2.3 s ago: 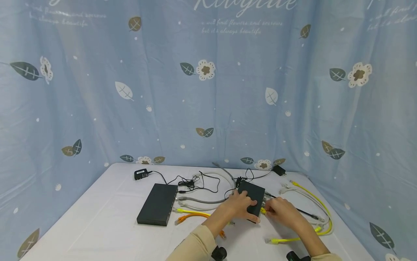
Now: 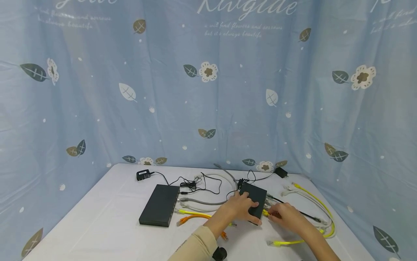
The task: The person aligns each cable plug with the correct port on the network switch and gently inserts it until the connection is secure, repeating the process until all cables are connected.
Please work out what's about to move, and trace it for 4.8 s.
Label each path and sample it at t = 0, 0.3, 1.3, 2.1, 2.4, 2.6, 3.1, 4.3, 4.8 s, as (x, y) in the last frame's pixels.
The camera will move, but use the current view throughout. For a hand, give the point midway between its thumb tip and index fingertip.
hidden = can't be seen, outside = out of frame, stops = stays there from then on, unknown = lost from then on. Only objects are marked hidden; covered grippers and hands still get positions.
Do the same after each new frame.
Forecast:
short yellow ethernet cable: (293, 230) (292, 229) (271, 218) stops
right hand: (268, 221) (268, 222) (274, 237) (279, 250) (278, 249) (278, 248) (276, 243) (272, 230) (270, 226)

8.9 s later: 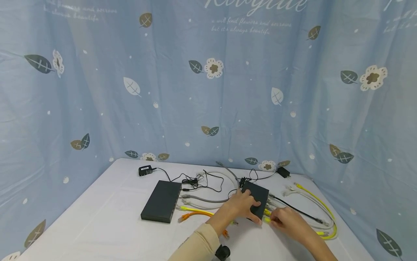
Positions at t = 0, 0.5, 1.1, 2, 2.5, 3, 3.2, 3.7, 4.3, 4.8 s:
left hand: (260, 216) (261, 216) (261, 216) (261, 216) (260, 215) (225, 198) (200, 197) (178, 196) (174, 198) (174, 199)
right hand: (270, 227) (271, 227) (271, 227) (270, 226) (269, 227) (269, 226) (269, 226) (269, 226) (268, 223) (258, 210)

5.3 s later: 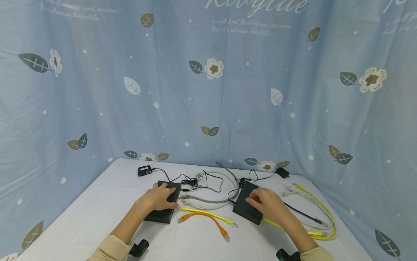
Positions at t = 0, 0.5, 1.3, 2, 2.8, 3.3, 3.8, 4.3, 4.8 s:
right hand: (247, 204) (224, 193) (210, 192) (198, 195) (194, 192) (194, 194) (199, 194) (193, 196) (193, 194)

